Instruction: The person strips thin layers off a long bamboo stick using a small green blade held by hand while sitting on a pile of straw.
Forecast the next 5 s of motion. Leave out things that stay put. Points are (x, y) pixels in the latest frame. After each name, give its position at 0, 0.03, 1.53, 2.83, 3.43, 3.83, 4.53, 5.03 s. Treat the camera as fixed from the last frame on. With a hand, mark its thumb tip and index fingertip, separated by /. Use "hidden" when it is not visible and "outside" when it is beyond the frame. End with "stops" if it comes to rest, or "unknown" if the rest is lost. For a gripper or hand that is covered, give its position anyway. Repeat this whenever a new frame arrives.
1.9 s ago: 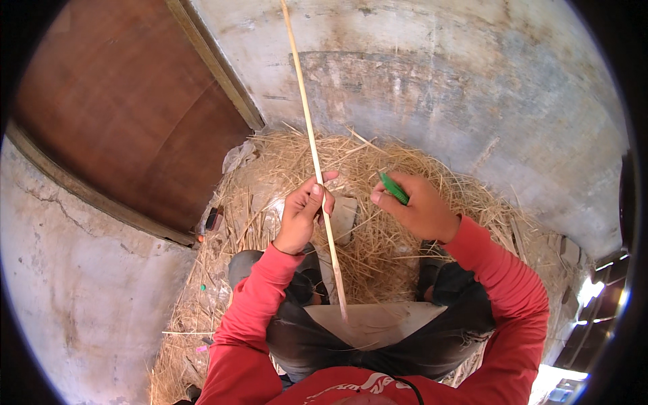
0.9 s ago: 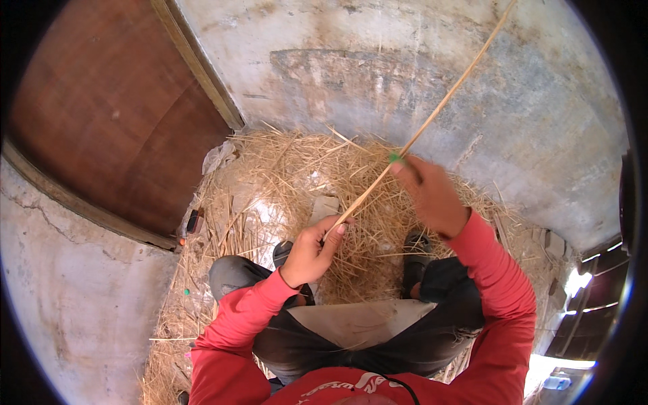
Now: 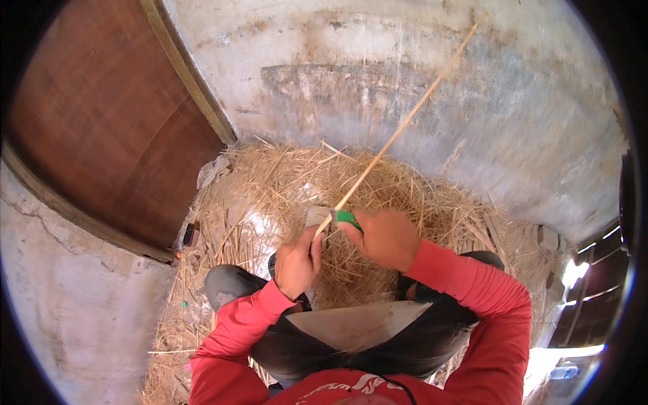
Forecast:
long bamboo stick: (390, 142) (387, 142) (324, 234) (313, 189) (320, 229) (335, 192) (298, 277) (296, 284)
green utility knife: (350, 220) (349, 217) hidden (314, 257) (340, 229) (360, 207) (328, 233) (344, 203)
left hand: (320, 237)/(319, 231) (317, 237)/(316, 231) (222, 348)/(222, 341) (286, 309)/(283, 294) (262, 358)/(269, 353) (285, 325)/(293, 329) (235, 382)/(235, 384) (233, 379)/(232, 379)
right hand: (347, 219)/(366, 214) (344, 223)/(362, 218) (478, 100)/(481, 109) (305, 270)/(325, 256) (445, 116)/(446, 133) (358, 213)/(363, 207) (330, 232)/(341, 241) (345, 205)/(353, 215)

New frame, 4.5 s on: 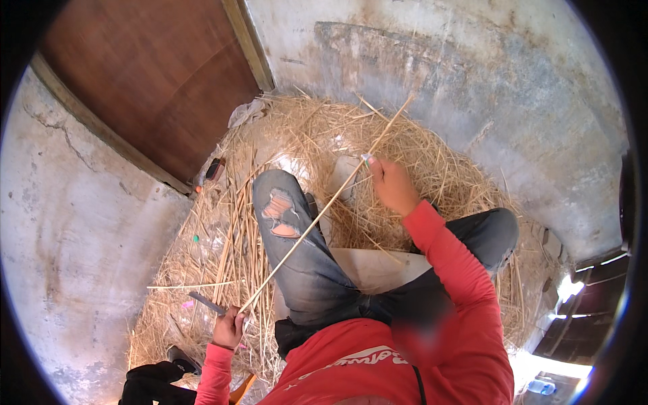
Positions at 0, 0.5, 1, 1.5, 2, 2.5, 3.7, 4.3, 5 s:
long bamboo stick: (326, 209) (322, 217) (352, 218) (343, 211) (337, 209) (334, 210) (327, 213) (344, 189) (369, 128)
green utility knife: (369, 162) (385, 141) (360, 198) (411, 133) (395, 144) (386, 149) (312, 242) (352, 190) (355, 206)
left hand: (242, 313)/(241, 316) (239, 311)/(237, 312) (267, 301)/(262, 301) (250, 308)/(249, 309) (251, 306)/(249, 308) (253, 306)/(251, 306) (289, 274)/(283, 275) (309, 253)/(305, 257) (316, 242)/(322, 242)
right hand: (372, 159)/(378, 173) (386, 142)/(389, 155) (362, 201)/(362, 209) (415, 132)/(416, 145) (394, 149)/(395, 162) (381, 157)/(381, 162) (318, 236)/(325, 239) (348, 193)/(349, 204) (337, 216)/(348, 215)

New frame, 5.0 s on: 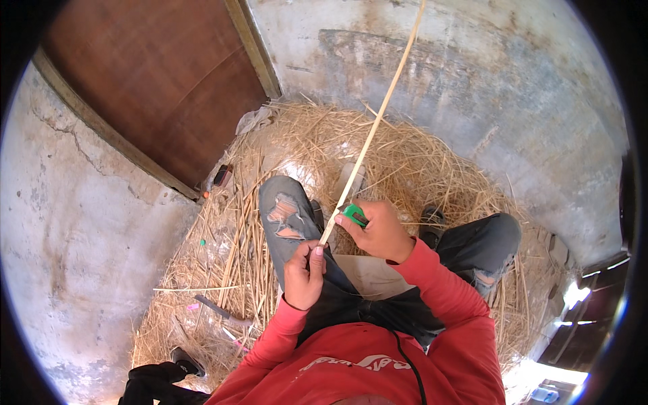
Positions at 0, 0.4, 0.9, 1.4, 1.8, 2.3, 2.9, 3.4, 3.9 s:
long bamboo stick: (371, 137) (313, 129) (282, 100) (314, 235) (330, 234) (321, 184) (339, 164) (336, 175) (345, 171)
green utility knife: (355, 214) (339, 269) (362, 232) (389, 204) (496, 2) (385, 121) (382, 134) (371, 139) (371, 145)
left hand: (317, 248)/(324, 248) (301, 236)/(314, 239) (328, 246)/(325, 234) (317, 242)/(321, 225) (339, 232)/(341, 215) (335, 154)/(337, 141) (349, 151)/(345, 139) (351, 155)/(347, 143) (357, 160)/(353, 146)
right hand: (337, 223)/(349, 222) (328, 274)/(333, 266) (348, 237)/(351, 230) (380, 207)/(378, 192) outside (365, 127)/(379, 116) (365, 140)/(376, 132) (362, 142)/(376, 144) (364, 145)/(370, 149)

